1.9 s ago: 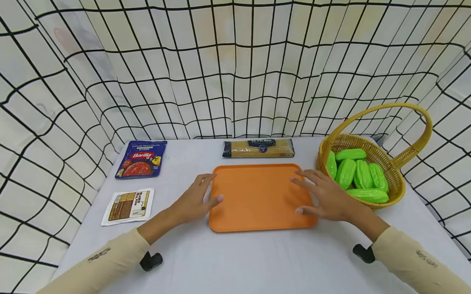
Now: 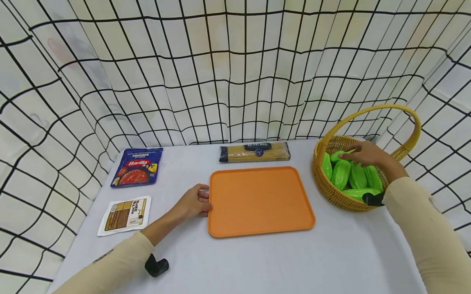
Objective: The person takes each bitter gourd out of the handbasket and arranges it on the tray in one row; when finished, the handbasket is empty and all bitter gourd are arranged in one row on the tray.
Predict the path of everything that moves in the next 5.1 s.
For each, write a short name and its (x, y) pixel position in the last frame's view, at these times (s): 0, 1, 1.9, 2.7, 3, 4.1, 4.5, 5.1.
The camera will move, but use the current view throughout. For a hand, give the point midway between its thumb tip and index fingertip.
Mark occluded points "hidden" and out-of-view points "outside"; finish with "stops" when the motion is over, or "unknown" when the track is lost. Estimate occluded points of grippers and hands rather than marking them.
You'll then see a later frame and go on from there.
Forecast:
green bitter gourd: (341, 155) (343, 155) (338, 152) (336, 149) (336, 149) (344, 146) (342, 150) (342, 163)
right hand: (330, 153) (342, 149) (330, 148) (323, 143) (322, 143) (331, 138) (329, 142) (330, 153)

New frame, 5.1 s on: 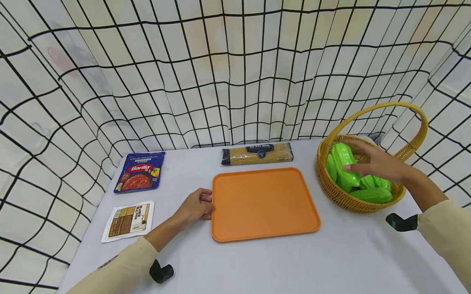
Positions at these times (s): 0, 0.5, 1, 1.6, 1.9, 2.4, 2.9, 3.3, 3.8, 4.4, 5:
green bitter gourd: (345, 164) (343, 177) (319, 184) (294, 189) (281, 189) (270, 186) (254, 184) (244, 185) (231, 185) (221, 186) (222, 187)
right hand: (333, 153) (331, 166) (307, 173) (281, 177) (268, 176) (256, 173) (240, 173) (231, 174) (221, 174) (213, 176) (213, 175)

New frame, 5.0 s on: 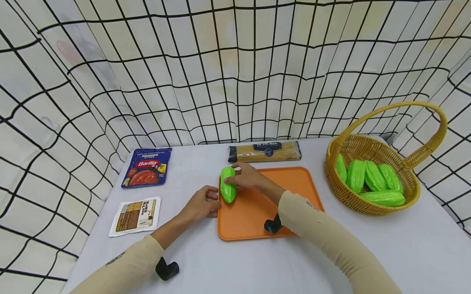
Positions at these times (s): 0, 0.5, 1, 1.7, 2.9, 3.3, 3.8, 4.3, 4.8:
right hand: (219, 173) (222, 173) (232, 170) (270, 184) (335, 151) (331, 148) (328, 150) (325, 156) (322, 158)

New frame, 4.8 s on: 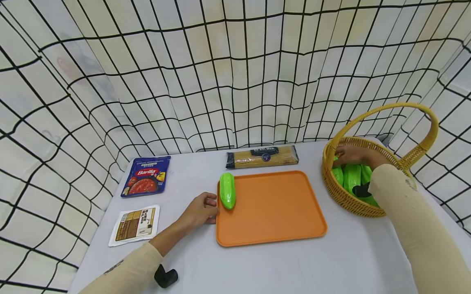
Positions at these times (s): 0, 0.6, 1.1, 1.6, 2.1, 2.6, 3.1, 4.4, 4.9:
green bitter gourd: (337, 171) (339, 166) (344, 160) (351, 163) (352, 167) (353, 169) (351, 173) (319, 200) (304, 203)
right hand: (319, 160) (321, 152) (328, 144) (333, 147) (334, 151) (334, 152) (332, 154) (301, 184) (286, 185)

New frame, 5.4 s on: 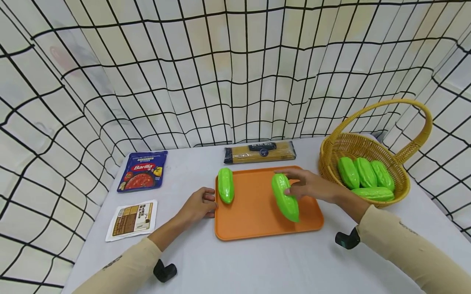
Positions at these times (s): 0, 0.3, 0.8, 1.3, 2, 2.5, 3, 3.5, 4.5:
green bitter gourd: (285, 197) (278, 192) (266, 189) (256, 187) (245, 185) (237, 185) stops
right hand: (270, 183) (264, 178) (253, 174) (243, 171) (233, 170) (227, 171) (228, 171) stops

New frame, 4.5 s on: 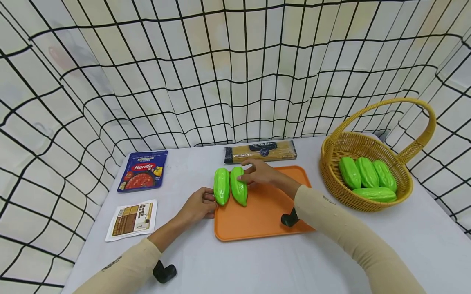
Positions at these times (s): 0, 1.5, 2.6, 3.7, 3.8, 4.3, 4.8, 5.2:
right hand: (231, 171) (312, 180) (334, 151) (325, 166) (324, 166) (324, 162) (327, 154) (330, 151)

